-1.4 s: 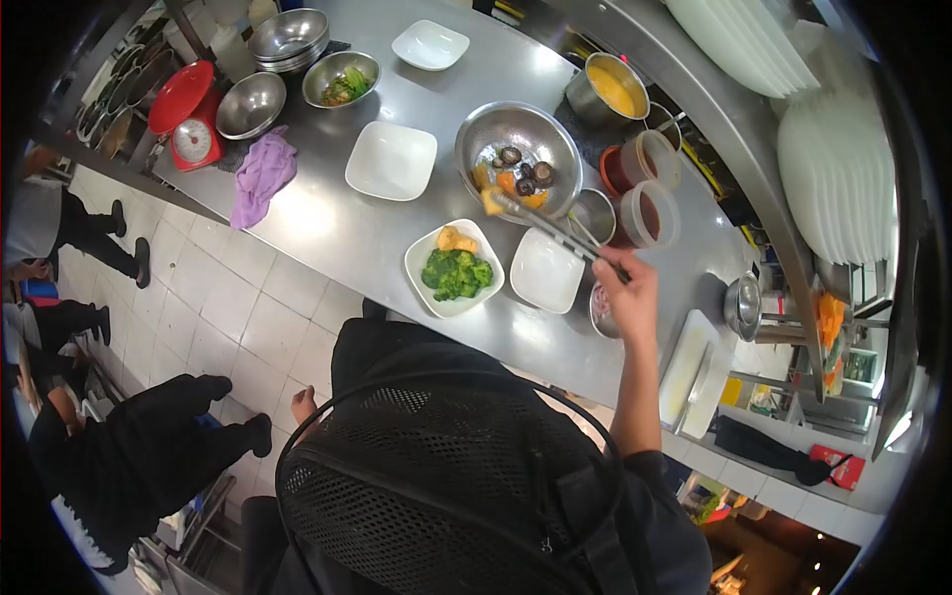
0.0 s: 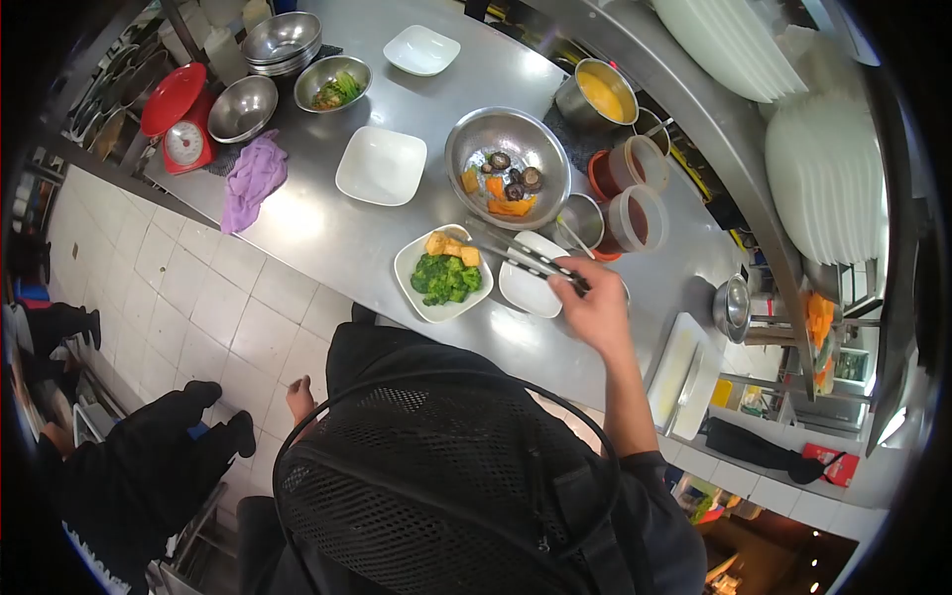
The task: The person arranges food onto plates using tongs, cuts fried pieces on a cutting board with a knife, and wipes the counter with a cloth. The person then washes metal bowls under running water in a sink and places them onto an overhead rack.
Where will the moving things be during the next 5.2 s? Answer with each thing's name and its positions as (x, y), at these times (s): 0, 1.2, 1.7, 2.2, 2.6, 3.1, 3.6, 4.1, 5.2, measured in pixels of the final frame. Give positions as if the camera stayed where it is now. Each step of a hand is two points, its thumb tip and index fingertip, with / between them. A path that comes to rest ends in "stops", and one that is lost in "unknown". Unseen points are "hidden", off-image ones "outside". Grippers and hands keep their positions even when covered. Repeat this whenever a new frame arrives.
metal tongs: (524, 256) (584, 240) (531, 188) (506, 313) (588, 276) (552, 206) (491, 302) (569, 217) (529, 297)
dark shiitake mushroom: (498, 161) (498, 161) (503, 160) (470, 264) stops
dark shiitake mushroom: (531, 178) (531, 178) (531, 178) (531, 178) (531, 178) (527, 177) (430, 260) (420, 259) (420, 259)
dark shiitake mushroom: (515, 190) (515, 190) (515, 190) (515, 190) (515, 190) (515, 190) (515, 190) (519, 188) (454, 265)
left hand: (306, 371)/(307, 376) (301, 350)/(299, 354) (301, 377)/(299, 379) (313, 371)/(308, 373) (303, 321)/(299, 323) (306, 372)/(304, 376) (305, 356)/(299, 357) (315, 310)/(310, 312) (307, 345)/(303, 347)
right hand: (556, 277)/(561, 261) (587, 270)/(593, 249) (558, 222)/(561, 204) (540, 345)/(532, 340) (607, 303)/(617, 291) (585, 249)/(578, 229) (529, 332)/(526, 326) (583, 241)/(594, 229) (547, 323)/(558, 304)

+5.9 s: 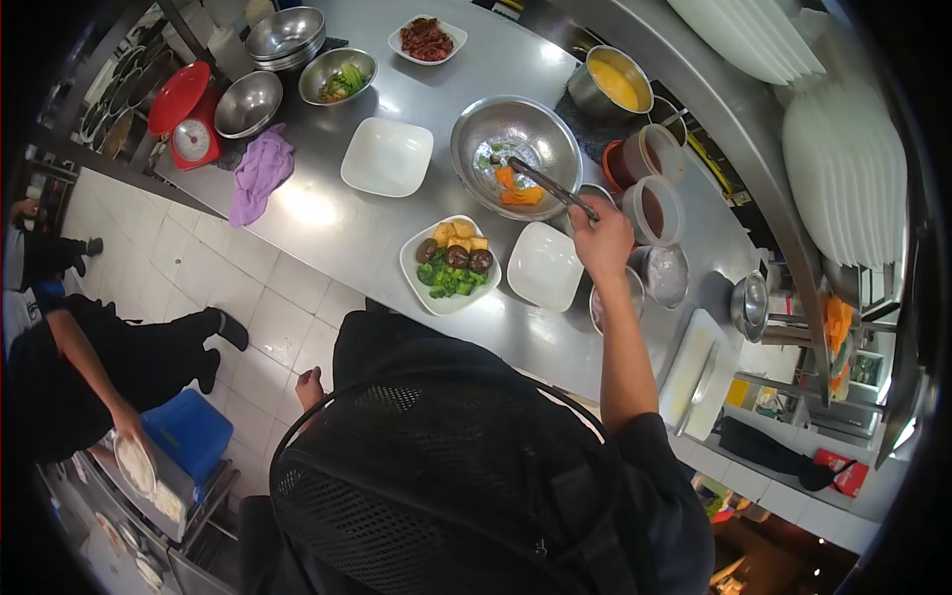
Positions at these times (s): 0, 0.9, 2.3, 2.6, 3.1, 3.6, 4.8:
metal tongs: (550, 186) (557, 269) (525, 180) (522, 182) (519, 268) (575, 246) (519, 329)
left hand: (314, 362)/(312, 365) (320, 349)/(318, 353) (307, 337)/(304, 339) (325, 368)/(324, 373) (309, 338)/(305, 340) (285, 315)/(278, 316) (408, 54)/(414, 54)
right hand: (577, 205)/(584, 196) (564, 281)/(568, 259) (544, 205)/(554, 194) (546, 205)/(554, 195) (546, 295)/(551, 279) (585, 279)/(599, 259) (525, 379)/(542, 369)

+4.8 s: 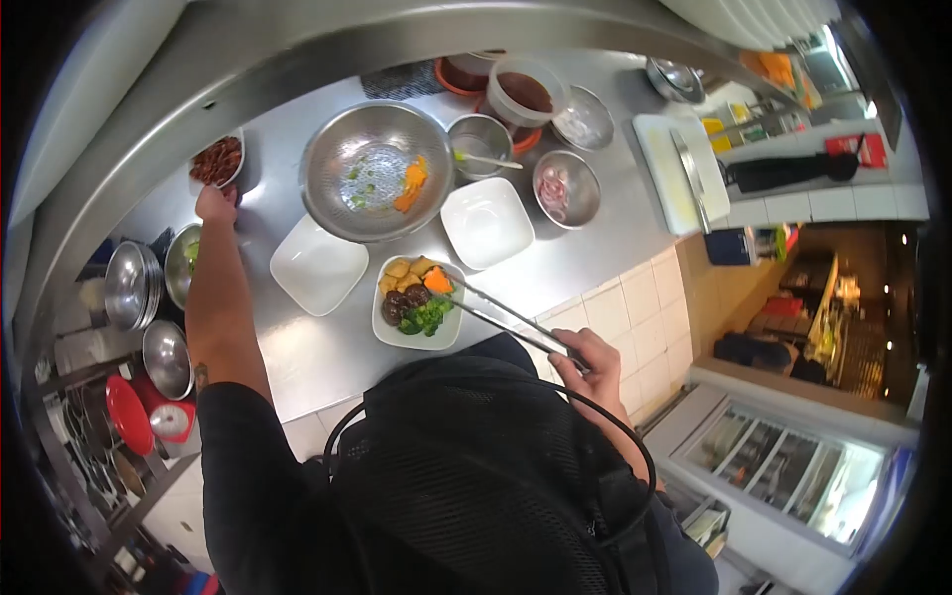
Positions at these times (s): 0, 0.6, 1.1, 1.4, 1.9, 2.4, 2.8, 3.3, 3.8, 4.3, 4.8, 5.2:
metal tongs: (513, 320) (492, 225) (429, 170) (430, 183) (474, 314) (497, 303) (459, 165) (435, 124) (455, 253) (429, 148) (452, 171) (444, 158)
white square bowl: (217, 161) (188, 181) (305, 404) (327, 404) (297, 382) (297, 382) (297, 379) (296, 376) (297, 377) (296, 379) (296, 373) (294, 370)
orange carrot slice: (437, 280) (448, 306) stops
yellow-orange vegetable strips: hidden (414, 198) (412, 203) (409, 205) (398, 309) (418, 317) stops
yellow-orange vegetable strip: hidden hidden hidden hidden (409, 183) (409, 183) (409, 183) (405, 165) (400, 285) (410, 279) stops
left hand: (215, 180)/(219, 173) (178, 219)/(189, 217) (310, 431)/(312, 423) (335, 427)/(335, 418) (296, 408)/(299, 400) (297, 409)/(304, 402) (296, 409)/(306, 405) (296, 409)/(304, 403) (297, 409)/(306, 404) (296, 411)/(307, 408) (297, 412)/(303, 401) (351, 443)/(349, 432)
right hand: (553, 352)/(558, 334) (539, 252)/(541, 225) (458, 135)/(441, 126) (461, 148)/(456, 140) (553, 289)/(521, 291) (568, 288)/(550, 278) (501, 139)/(486, 119) (456, 98)/(448, 91) (488, 222)/(471, 206) (493, 122)/(481, 104) (483, 140)/(476, 126) (471, 123)/(463, 116)

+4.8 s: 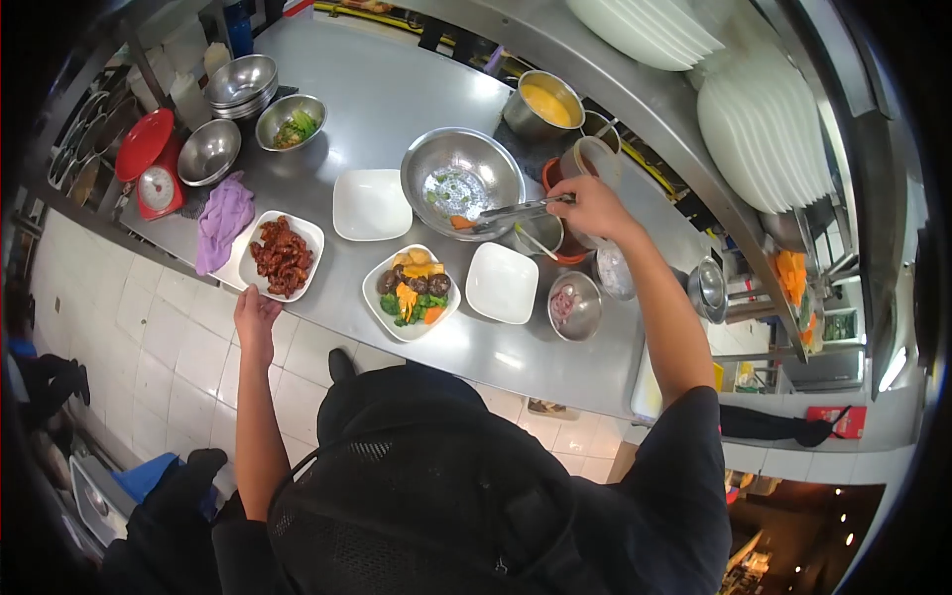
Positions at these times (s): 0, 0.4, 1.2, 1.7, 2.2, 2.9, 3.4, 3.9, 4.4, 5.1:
metal tongs: (521, 210) (517, 208) (462, 292) (439, 334) (449, 335) (605, 331) (591, 324) (627, 338) (572, 401) (575, 384)
white square bowl: (281, 256) (282, 253) (282, 253) (282, 253) (282, 253) (282, 253) (268, 258) (492, 339) (511, 364) (506, 362)
orange carrot slice: (463, 223) (460, 220) (390, 275) (383, 289) stops
red onion rings: (564, 303) (564, 303) (564, 303) (564, 303) (564, 303) (564, 303) (570, 304) (588, 296) (526, 356) (517, 351)
left hand: (252, 281)/(262, 282) (257, 354)/(263, 347) (278, 376)/(282, 379) (272, 412)/(272, 419) (264, 360)/(265, 365) (240, 316)/(243, 309) (236, 279)/(236, 270) (449, 319)/(454, 309) (487, 345)/(487, 341) (479, 343)/(480, 338)
right hand: (556, 203)/(557, 194) (552, 197)/(550, 191) (517, 301)/(514, 292) (478, 356)/(481, 351) (493, 375)/(491, 366) (617, 361)/(622, 355) (608, 347)/(612, 346) (656, 378)/(655, 370) (596, 430)/(600, 421) (604, 407)/(603, 403)

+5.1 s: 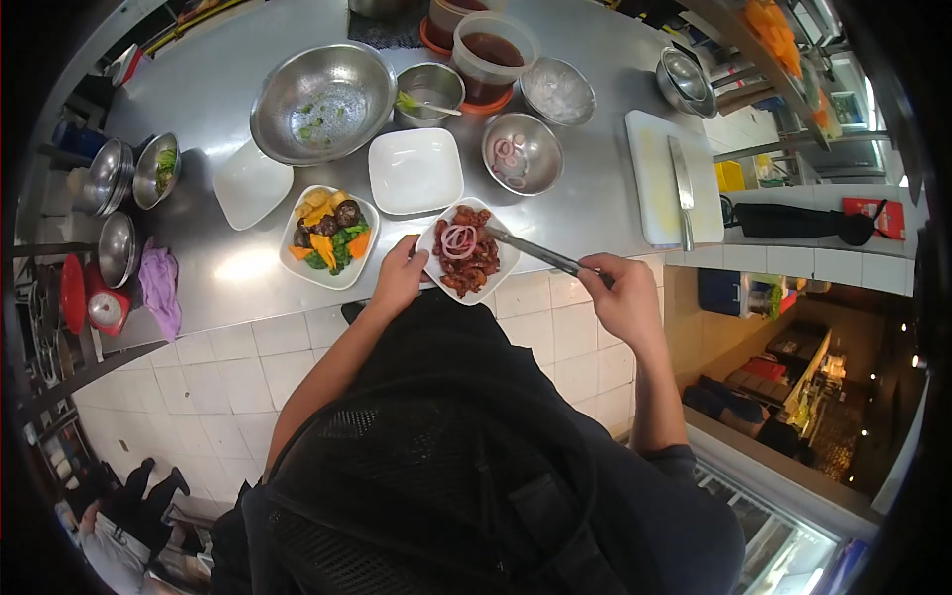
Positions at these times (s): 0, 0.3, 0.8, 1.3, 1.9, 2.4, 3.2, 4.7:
metal tongs: (538, 253) (527, 266) (547, 256) (577, 253) (559, 171) (573, 241) (568, 179) (605, 211)
right hand: (586, 270)/(586, 263) (568, 288)/(567, 268) (607, 281)/(600, 270) (630, 273)/(623, 271) (599, 166)/(598, 164) (620, 241)/(617, 229) (605, 184)/(609, 180) (637, 240)/(638, 230)

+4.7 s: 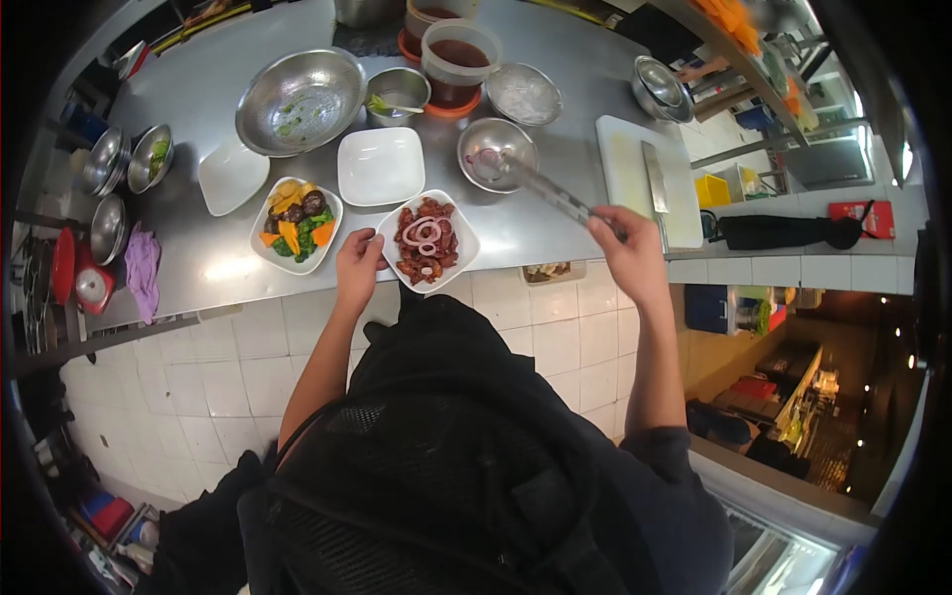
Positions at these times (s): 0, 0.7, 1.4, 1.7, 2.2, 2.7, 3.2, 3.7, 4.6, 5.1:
metal tongs: (555, 193) (522, 183) (520, 171) (509, 174) (523, 194) (512, 232) (501, 176) (511, 240) (522, 223) (507, 165)
right hand: (588, 220)/(591, 213) (562, 198)/(562, 193) (551, 184)/(560, 177) (539, 181)/(542, 178) (568, 207)/(562, 208) (557, 237)/(552, 228) (538, 187)/(535, 185) (549, 247)/(546, 238) (551, 245)/(552, 236) (536, 189)/(539, 177)

